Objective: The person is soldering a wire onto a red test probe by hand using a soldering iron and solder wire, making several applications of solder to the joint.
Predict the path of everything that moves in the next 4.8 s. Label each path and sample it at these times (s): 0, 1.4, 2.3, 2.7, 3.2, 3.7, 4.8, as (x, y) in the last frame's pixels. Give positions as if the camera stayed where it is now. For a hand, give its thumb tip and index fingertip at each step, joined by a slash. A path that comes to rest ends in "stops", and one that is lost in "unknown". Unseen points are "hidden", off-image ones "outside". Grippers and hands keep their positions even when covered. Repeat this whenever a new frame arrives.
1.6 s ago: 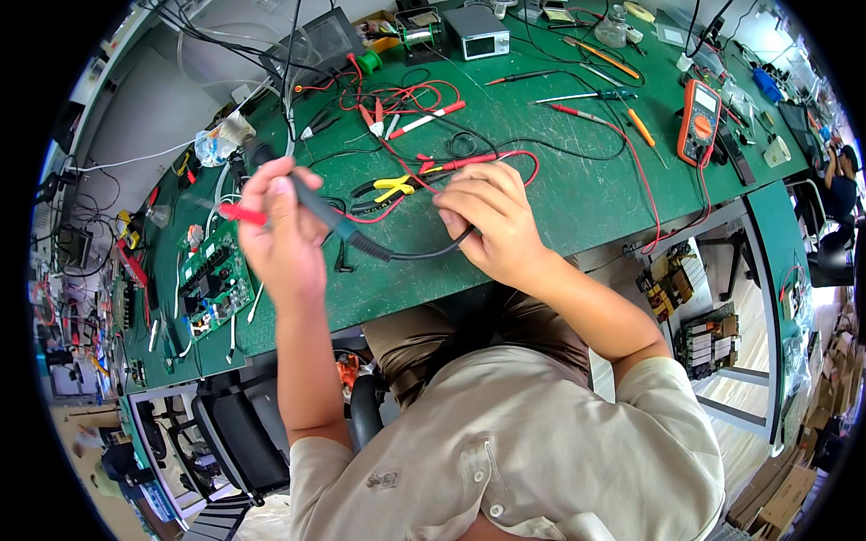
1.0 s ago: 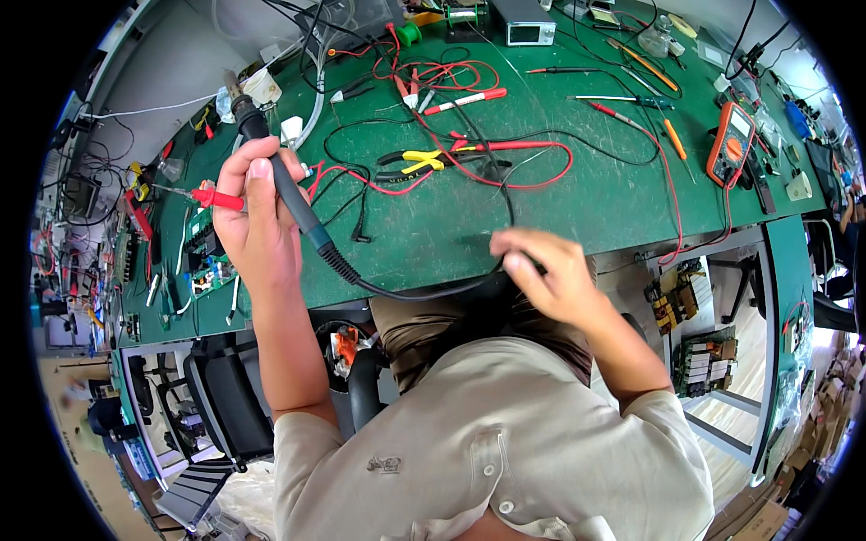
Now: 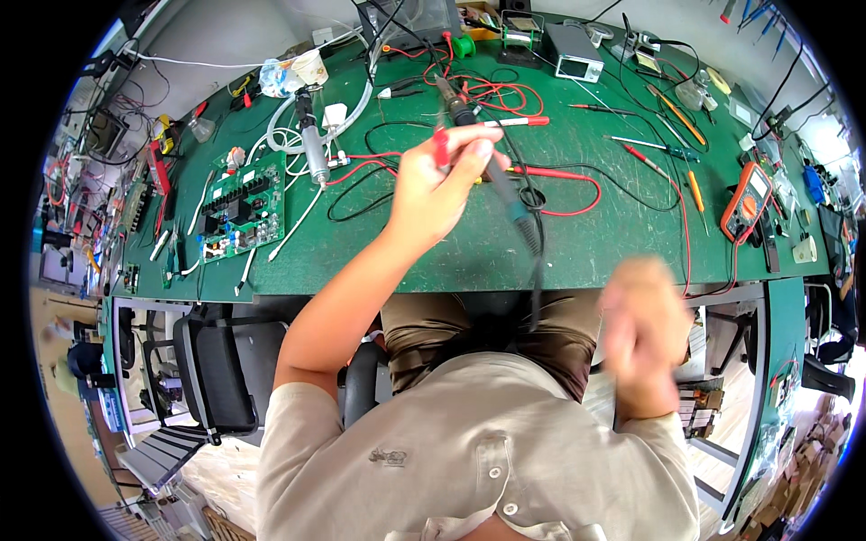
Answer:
soldering iron with dark handle: (490, 165) (550, 255) (532, 253) (526, 256) stops
red test probe: (441, 149) (434, 242) (440, 245) stops
left hand: (482, 147)/(494, 135) (422, 252)/(422, 238) (432, 260)/(429, 243) stops
right hand: (602, 309)/(599, 296) (544, 248)/(554, 243) (531, 254)/(545, 248) (522, 263)/(542, 251) (523, 264)/(542, 250) stops

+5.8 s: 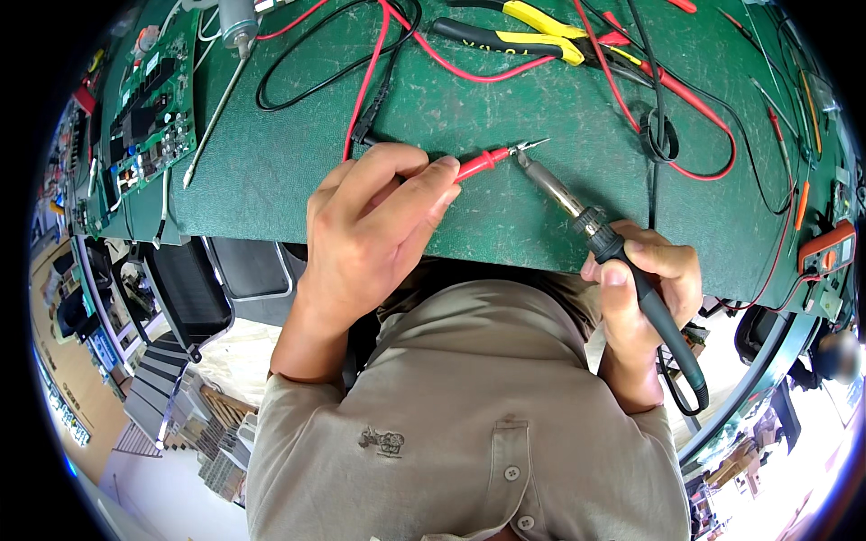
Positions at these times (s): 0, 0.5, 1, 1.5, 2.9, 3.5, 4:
soldering iron with dark handle: (609, 246) (607, 261) (604, 227) (606, 230) hidden (611, 235) (609, 238)
right hand: (596, 270)/(629, 251) (581, 260)/(601, 253) (574, 207)/(591, 208) (582, 211)/(597, 214) unknown

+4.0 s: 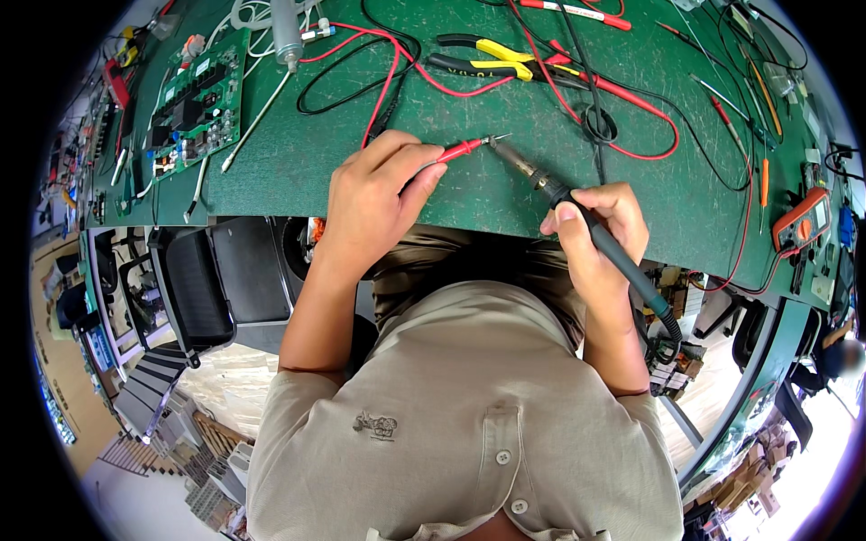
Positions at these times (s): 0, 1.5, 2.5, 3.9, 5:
left hand: (436, 171)/(434, 153) (437, 172)/(436, 153) (439, 173)/(438, 157) (440, 173)/(439, 155) (457, 176)/(443, 168)
right hand: (556, 205)/(575, 201) (554, 209)/(574, 204) (559, 215)/(580, 206) (564, 210)/(587, 202) (586, 201)/(596, 201)

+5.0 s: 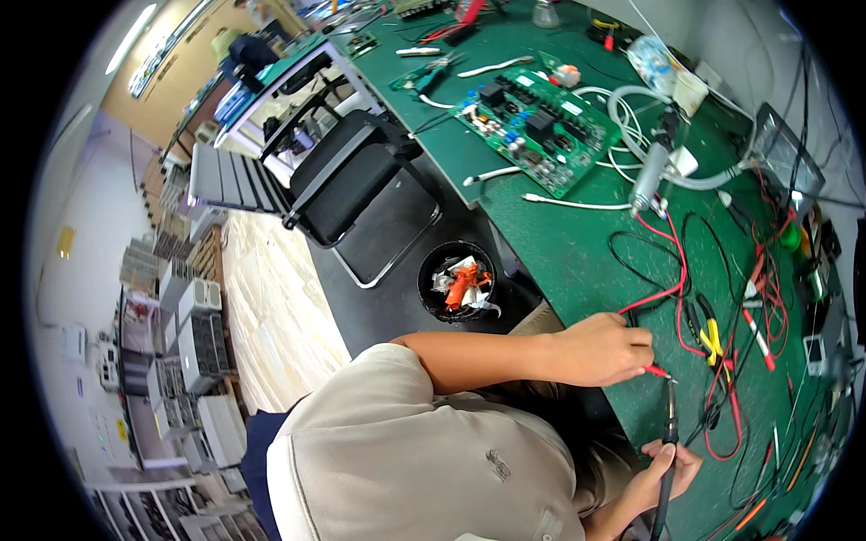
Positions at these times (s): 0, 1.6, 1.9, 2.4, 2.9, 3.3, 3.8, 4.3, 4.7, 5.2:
right hand: (673, 445)/(675, 449) (655, 440)/(665, 444) (660, 439)/(671, 443) (673, 444)/(674, 447) (659, 438)/(672, 441) stops

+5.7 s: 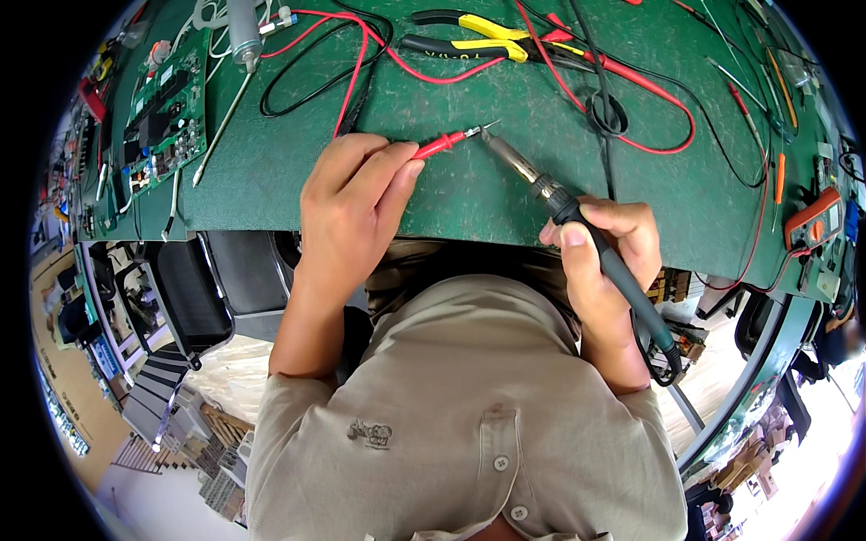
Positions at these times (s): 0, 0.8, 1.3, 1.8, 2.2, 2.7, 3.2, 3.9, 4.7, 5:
soldering iron with dark handle: (570, 214) (574, 222) (559, 223) (554, 223) stops
left hand: (411, 164)/(409, 145) (406, 172)/(400, 152) (405, 175)/(398, 155) (407, 177)/(399, 158) stops
right hand: (558, 225)/(585, 211) (570, 250)/(598, 219) (551, 246)/(582, 219) (544, 248)/(576, 217) (537, 246)/(568, 222) (545, 243)/(575, 220) (545, 248)/(577, 220) (547, 248)/(579, 220) (541, 248)/(574, 227) (536, 248)/(571, 224)

